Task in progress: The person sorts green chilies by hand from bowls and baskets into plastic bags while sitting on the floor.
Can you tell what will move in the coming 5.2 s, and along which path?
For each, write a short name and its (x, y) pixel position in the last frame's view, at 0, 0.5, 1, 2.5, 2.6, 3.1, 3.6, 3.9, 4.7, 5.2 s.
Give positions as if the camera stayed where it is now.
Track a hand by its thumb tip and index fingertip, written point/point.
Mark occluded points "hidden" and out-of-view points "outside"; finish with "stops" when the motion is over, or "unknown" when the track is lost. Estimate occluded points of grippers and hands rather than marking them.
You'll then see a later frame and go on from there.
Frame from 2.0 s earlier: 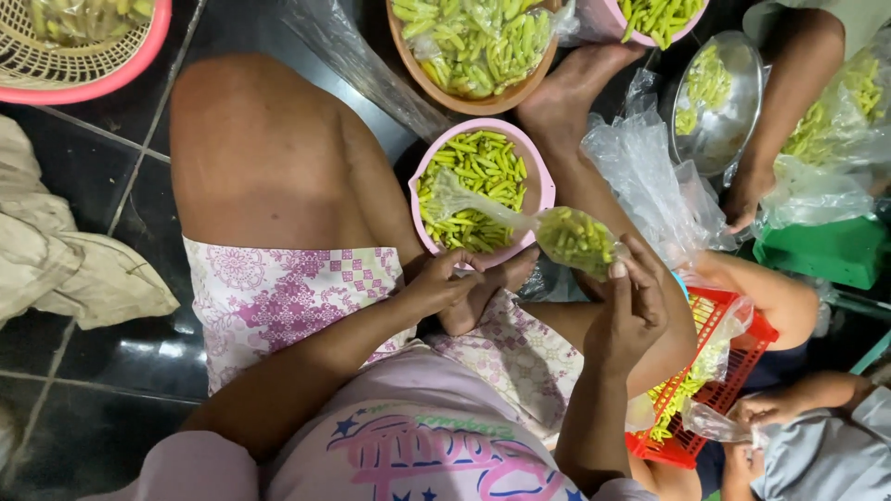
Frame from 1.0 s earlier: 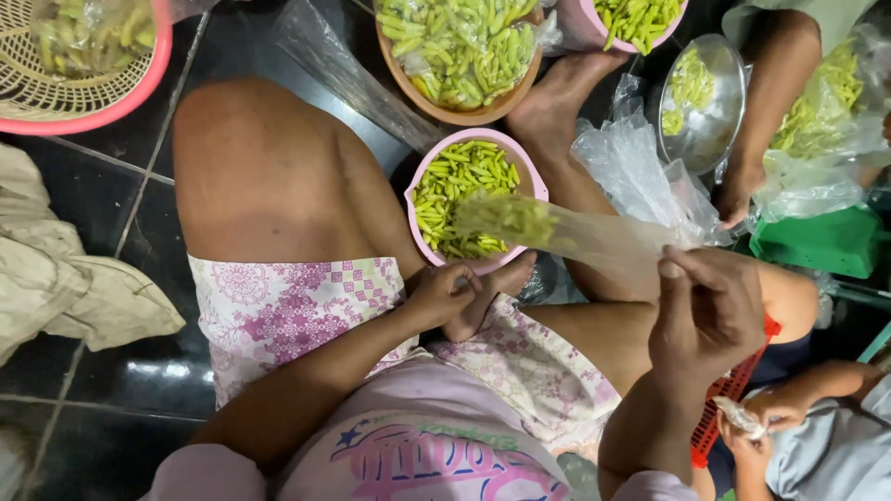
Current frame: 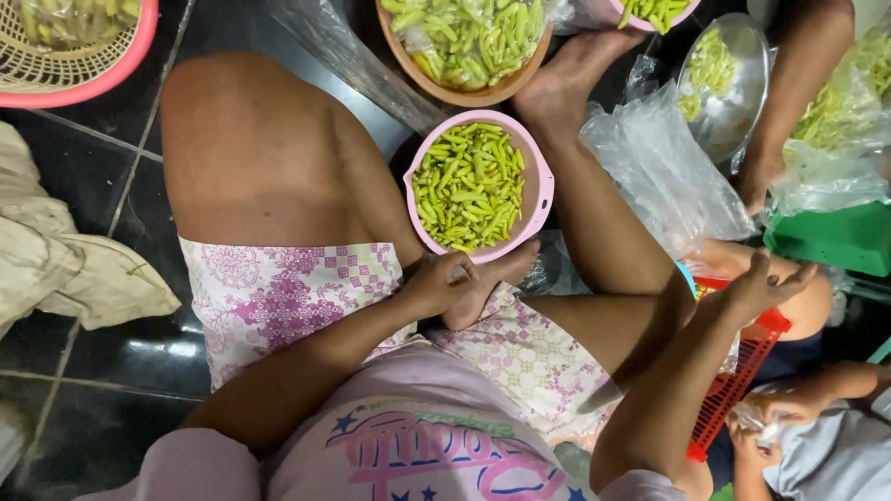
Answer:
small clear plastic chili bag: hidden (496, 9) (524, 51) (500, 275) (508, 283) (489, 311) (537, 319) (613, 319) (569, 261) (564, 238)
left hand: (468, 285)/(470, 279) (462, 280)/(469, 273) (467, 282)/(474, 277) (481, 278)/(472, 290) (477, 287)/(478, 297) (479, 290)/(473, 298) (461, 260)/(475, 267) (457, 247)/(475, 251) (457, 239)/(486, 230) (463, 237)/(492, 222)
right hand: (699, 194)/(744, 195) (532, 30)/outside (577, 80)/(576, 59) (547, 244)/(537, 232) (589, 236)/(581, 224) (474, 348)/(484, 272) (546, 353)/(542, 302) (640, 333)/(643, 306) (624, 287)/(630, 282) (616, 275)/(628, 270)

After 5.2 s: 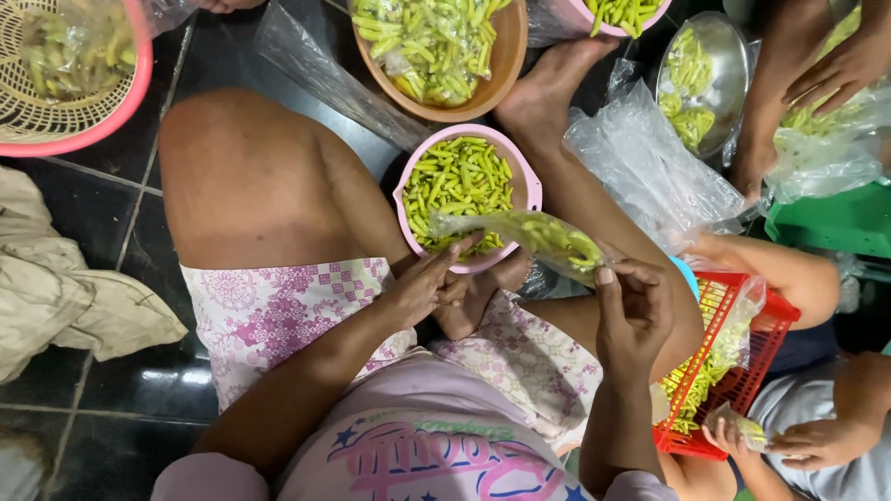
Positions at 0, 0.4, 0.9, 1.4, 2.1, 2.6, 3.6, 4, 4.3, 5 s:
small clear plastic chili bag: (553, 242) (553, 230) (550, 233) (575, 217) (663, 203) (664, 149) stops
small clear plastic chili bag: hidden hidden hidden hidden hidden hidden outside outside outside (494, 304)
left hand: (455, 248)/(484, 232) (452, 252)/(474, 230) (451, 256)/(465, 222) (450, 260)/(459, 220) (452, 260)/(460, 222) (463, 275)/(482, 247) (447, 256)/(464, 244) (457, 262)/(469, 268) (458, 265)/(474, 260) (452, 263)/(467, 269)
right hand: (605, 275)/(617, 269) (603, 254)/(610, 255) (660, 249)/(673, 252) (692, 249)/(711, 253) (821, 236)/(837, 245) (691, 163)/(711, 154) (486, 53)/(494, 38) outside outside (529, 297)/(527, 291)

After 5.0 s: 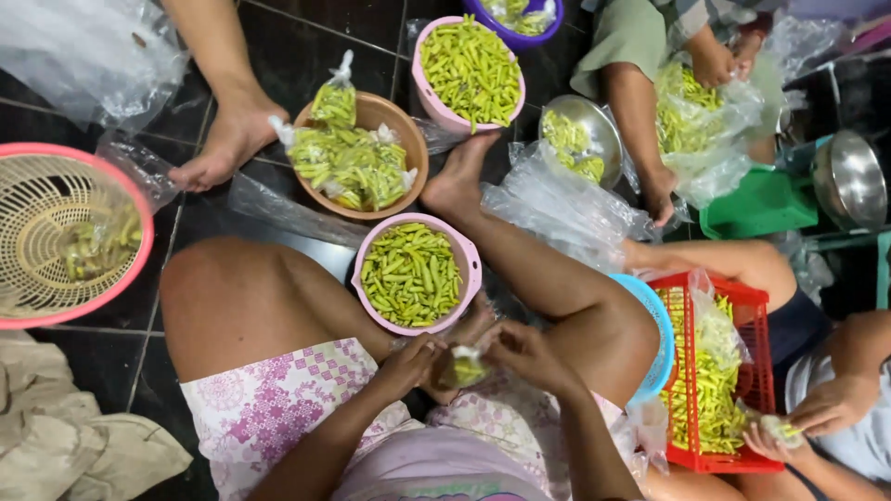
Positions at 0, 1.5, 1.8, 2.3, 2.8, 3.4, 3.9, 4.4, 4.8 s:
small clear plastic chili bag: (465, 366) (485, 417) (479, 417) (460, 407) (462, 405) (489, 416) (565, 387) (568, 328) (521, 263)
left hand: (427, 347)/(443, 348) (461, 401)/(472, 399) (458, 409)/(468, 410) (447, 405)/(458, 407) (433, 389)/(451, 379) (410, 380)/(408, 395) (412, 381)/(429, 362) (427, 368)/(438, 337) (425, 351)/(423, 307)
right hand: (491, 349)/(487, 345) (523, 377)/(525, 366) (516, 366)/(517, 355) (491, 356)/(483, 342) (486, 464)/(465, 418) (512, 440)/(484, 394) (568, 390)/(564, 359) (602, 339)/(611, 311) (534, 272)/(556, 245)

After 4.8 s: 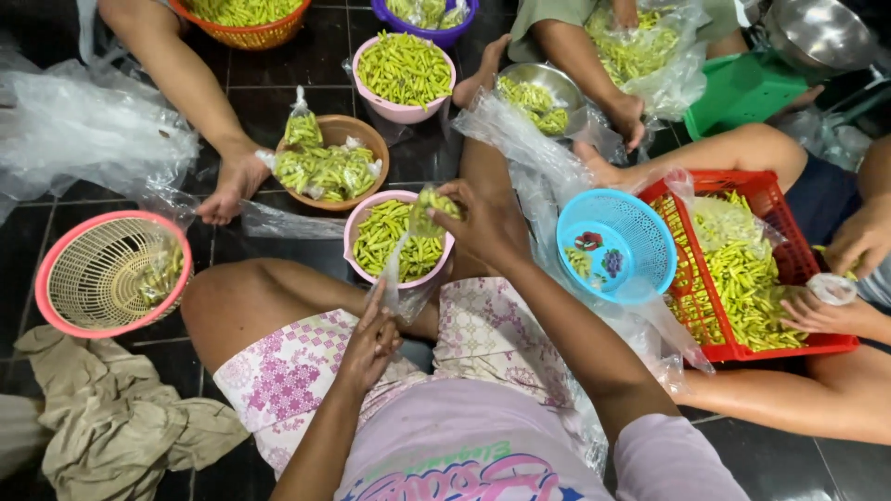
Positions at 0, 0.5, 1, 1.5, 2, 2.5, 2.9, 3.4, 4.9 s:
small clear plastic chili bag: (432, 216) (412, 204) (418, 218) (431, 209) (427, 227) (413, 214) (422, 209) (415, 218) (410, 176)
left hand: (386, 311)/(379, 280) (396, 326)/(387, 294) (402, 333)/(391, 302) (405, 345)/(391, 313) (408, 344)/(385, 314) (410, 339)/(385, 310) (409, 339)/(384, 309) (410, 343)/(389, 315) (408, 350)/(421, 335)
right hand: (428, 214)/(440, 188) (413, 200)/(413, 180) (422, 207)/(418, 199) (422, 200)/(420, 196) (411, 207)/(408, 205) (406, 195)/(402, 192) (412, 188)/(402, 183) (413, 188)/(403, 187) (428, 145)/(413, 141)

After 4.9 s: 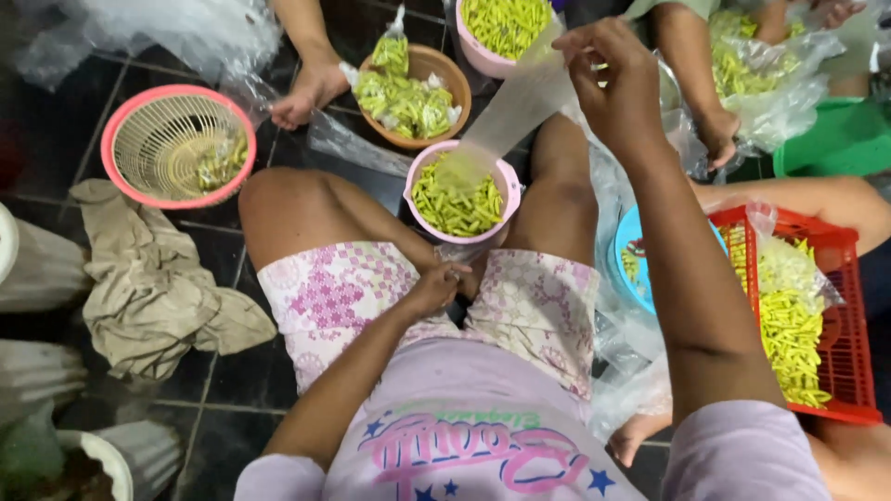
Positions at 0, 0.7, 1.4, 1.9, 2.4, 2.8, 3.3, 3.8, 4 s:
small clear plastic chili bag: (515, 104) (633, 128) (617, 156) (620, 124) stops
small clear plastic chili bag: hidden hidden hidden (440, 112) (428, 108) (470, 134) (461, 274) (464, 294) (474, 303)
right hand: (576, 69)/(563, 58) (723, 159)/(722, 146) (574, 148)/(575, 133) (467, 125)/(464, 106) (445, 119)/(444, 115) (475, 150)/(474, 117) (473, 276)/(463, 262) (467, 285)/(459, 277) (480, 292)/(473, 284)

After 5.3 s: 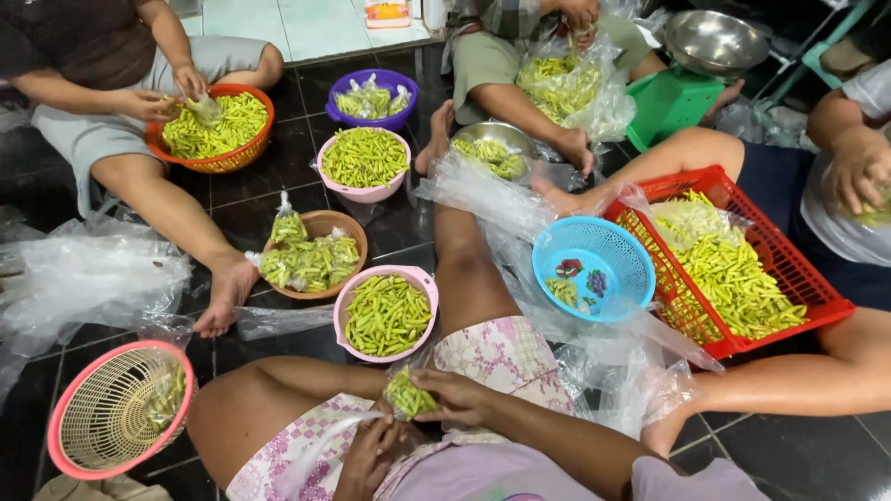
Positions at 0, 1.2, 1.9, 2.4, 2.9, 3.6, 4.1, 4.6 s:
small clear plastic chili bag: (408, 394) (452, 301) (391, 266) (385, 270) (386, 262) (380, 262) (535, 205) (520, 213)
left hand: (388, 409)/(391, 416) (374, 397)/(367, 425) (401, 406)/(402, 381) (401, 408)/(410, 390) (403, 409)/(412, 394) (402, 403)/(412, 391) (418, 412)/(429, 400) (417, 405)/(431, 397)
right hand: (417, 377)/(407, 376) (465, 290)/(469, 283) (393, 250)/(399, 246) (384, 241)/(387, 238) (381, 225)/(388, 226) (387, 226)/(389, 223) (601, 209)/(610, 195) (439, 283)/(431, 269)

